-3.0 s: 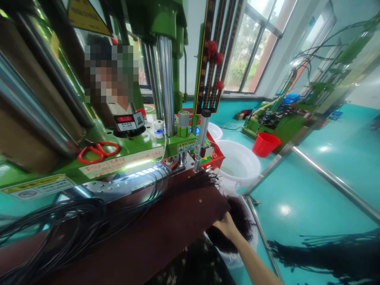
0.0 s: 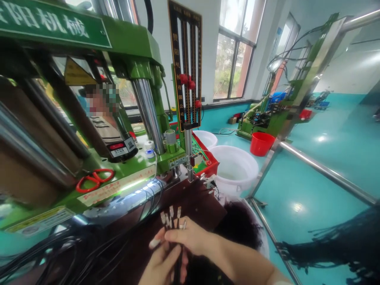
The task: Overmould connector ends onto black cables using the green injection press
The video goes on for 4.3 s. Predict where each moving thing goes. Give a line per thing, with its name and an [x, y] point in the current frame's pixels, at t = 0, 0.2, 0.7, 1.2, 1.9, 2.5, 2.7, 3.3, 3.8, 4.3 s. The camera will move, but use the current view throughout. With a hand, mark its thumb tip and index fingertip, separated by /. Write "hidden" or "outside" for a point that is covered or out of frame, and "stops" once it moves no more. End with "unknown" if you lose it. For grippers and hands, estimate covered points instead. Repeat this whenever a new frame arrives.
black cable bunch with bare metal connectors: [174, 237] [167, 220] [170, 220] [190, 227] [178, 229] [153, 239] [156, 238] [180, 228] [178, 229] [174, 235]
metal connector holder bar: hidden hidden hidden hidden hidden [163, 195] [172, 198] [177, 197] stops
right hand: [165, 234]/[157, 238] [184, 200]/[175, 200] [201, 167]/[218, 152] [180, 202]/[164, 205] [171, 205]/[162, 203] [178, 195]/[175, 193] [186, 204]/[185, 205] [191, 206]/[183, 207] [187, 212]/[182, 207] [189, 210]/[184, 204]

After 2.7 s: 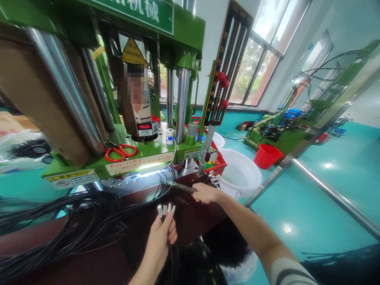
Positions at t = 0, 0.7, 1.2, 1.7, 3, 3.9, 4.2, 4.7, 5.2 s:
black cable bunch with bare metal connectors: [166, 219] [187, 217] [185, 218] [181, 222] [179, 231] [175, 234] stops
metal connector holder bar: [183, 188] [188, 188] [186, 191] [188, 190] [182, 192] [179, 198] [179, 199] [179, 198] [177, 202]
left hand: [174, 210]/[170, 220] [198, 208]/[190, 215] [195, 208]/[191, 214] [191, 206]/[188, 212] [187, 204]/[182, 214] [182, 206]/[178, 210] [182, 207]/[179, 211] [171, 204]/[169, 212] [174, 206]/[170, 215]
right hand: [195, 196]/[194, 197] [202, 198]/[193, 198] [197, 204]/[191, 197] [199, 202]/[193, 195] [198, 205]/[190, 200] [196, 208]/[189, 203] [195, 209]/[188, 204] [196, 208]/[189, 202] [195, 211]/[187, 206]

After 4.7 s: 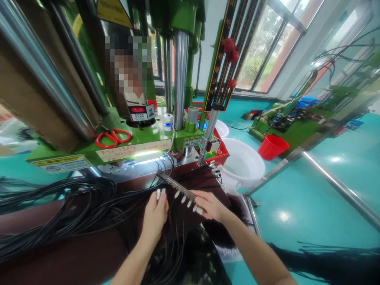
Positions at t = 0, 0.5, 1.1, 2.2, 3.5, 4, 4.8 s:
black cable bunch with bare metal connectors: [171, 220] [172, 222] [174, 223] [183, 234] [178, 212] stops
metal connector holder bar: [178, 187] [175, 190] [175, 194] [179, 211] [170, 201] stops
left hand: [168, 193]/[166, 201] [171, 196]/[167, 203] [164, 194]/[160, 210] [150, 228]/[150, 225] [142, 182]/[140, 186] stops
right hand: [194, 198]/[187, 192] [193, 201]/[186, 195] [194, 202]/[186, 197] [203, 216]/[191, 209] [180, 165]/[176, 166] [179, 168]/[176, 168] [178, 169]/[176, 169]

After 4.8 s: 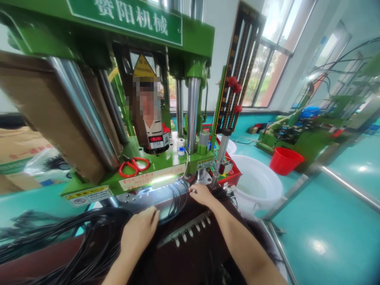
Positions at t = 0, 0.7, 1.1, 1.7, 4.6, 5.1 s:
metal connector holder bar: hidden [163, 185] [163, 186] [162, 187] [176, 198] [183, 203]
left hand: [158, 212]/[155, 216] [161, 221]/[159, 226] stops

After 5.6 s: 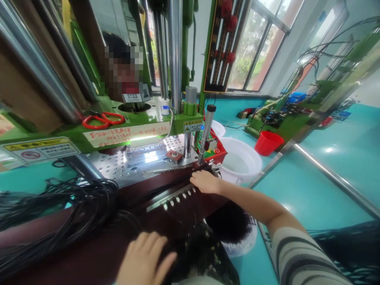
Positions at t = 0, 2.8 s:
black cable bunch with bare metal connectors: [183, 211] [162, 177]
metal connector holder bar: [170, 197] [152, 157]
left hand: [169, 254]/[164, 242] [138, 158]/[141, 159]
right hand: [200, 185]/[194, 183] [163, 150]/[163, 152]

